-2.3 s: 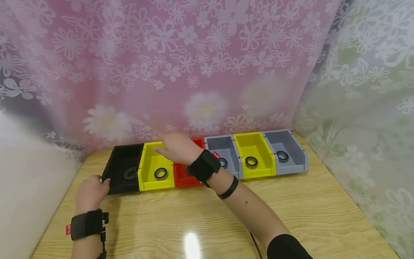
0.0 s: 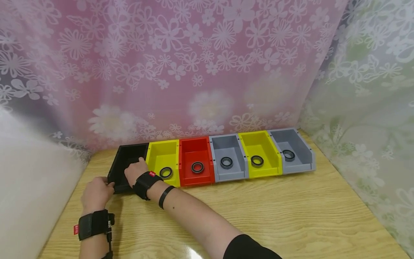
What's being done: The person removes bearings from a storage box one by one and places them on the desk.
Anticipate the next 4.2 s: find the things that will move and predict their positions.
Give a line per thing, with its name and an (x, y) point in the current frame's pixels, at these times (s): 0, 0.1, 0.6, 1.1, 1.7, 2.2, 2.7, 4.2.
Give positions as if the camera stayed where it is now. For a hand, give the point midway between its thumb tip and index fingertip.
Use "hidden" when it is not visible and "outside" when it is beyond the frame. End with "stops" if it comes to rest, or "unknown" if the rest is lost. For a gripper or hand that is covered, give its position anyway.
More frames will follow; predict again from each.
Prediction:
black and silver ring bearing: hidden hidden hidden hidden (117, 178) (125, 196) (126, 207) (128, 220)
right hand: (135, 179) (135, 179) (136, 179) (130, 173) (118, 179) (124, 199) (125, 208) (130, 221)

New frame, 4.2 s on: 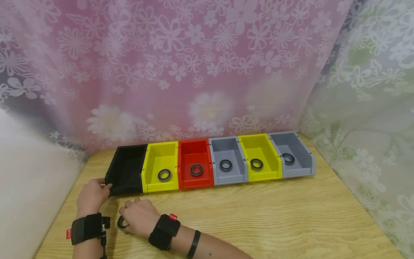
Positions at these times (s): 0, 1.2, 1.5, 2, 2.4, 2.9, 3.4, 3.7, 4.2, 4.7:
left hand: (112, 183) (112, 187) (112, 187) (112, 187) (112, 186) (111, 176) (135, 167) (145, 171) stops
right hand: (127, 223) (126, 226) (126, 226) (125, 226) (120, 204) (146, 168) (157, 160) (160, 159) (162, 158) (162, 165)

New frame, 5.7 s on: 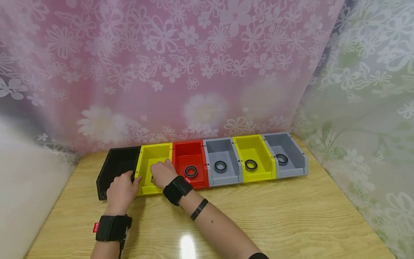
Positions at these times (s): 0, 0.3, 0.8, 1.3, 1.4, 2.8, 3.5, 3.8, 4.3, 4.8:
black and silver ring bearing: (156, 179) hidden hidden hidden hidden (149, 170) (147, 170) (144, 182) (149, 201) (152, 210)
right hand: (156, 178) (159, 179) (158, 179) (158, 179) (158, 179) (151, 172) (150, 173) (146, 187) (152, 207) (155, 215)

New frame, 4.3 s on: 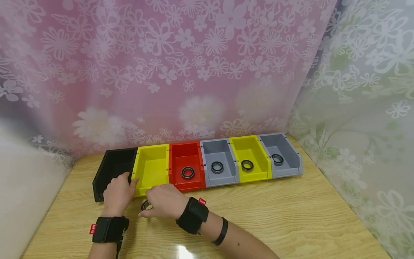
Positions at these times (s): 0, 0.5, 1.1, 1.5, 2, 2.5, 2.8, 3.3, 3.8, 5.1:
black and silver ring bearing: (148, 206) (150, 214) (151, 218) (150, 221) stops
left hand: (136, 177) (136, 178) (136, 177) (135, 177) (135, 178) (136, 177) (136, 177) (136, 177) (135, 177) (168, 178)
right hand: (150, 211) (154, 219) (154, 221) (152, 224) (153, 225) (153, 222) (151, 214) (152, 192) (163, 177) (182, 159)

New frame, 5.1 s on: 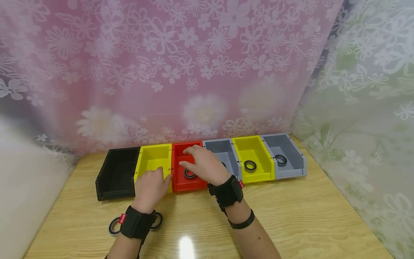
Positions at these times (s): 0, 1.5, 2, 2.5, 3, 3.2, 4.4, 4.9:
right hand: (185, 159) (186, 166) (185, 175) (187, 177) (190, 177) (189, 176) (188, 171) (187, 170)

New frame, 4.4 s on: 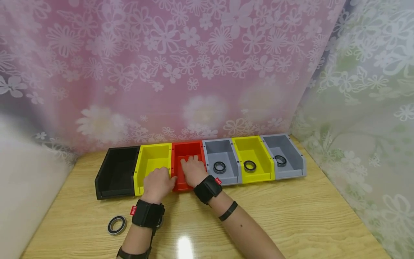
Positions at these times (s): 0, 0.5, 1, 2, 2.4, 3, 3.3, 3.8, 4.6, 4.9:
black and silver ring bearing: hidden (186, 168) (189, 182) (192, 212) (193, 213) (194, 215) stops
right hand: (188, 170) (187, 169) (192, 184) (192, 215) stops

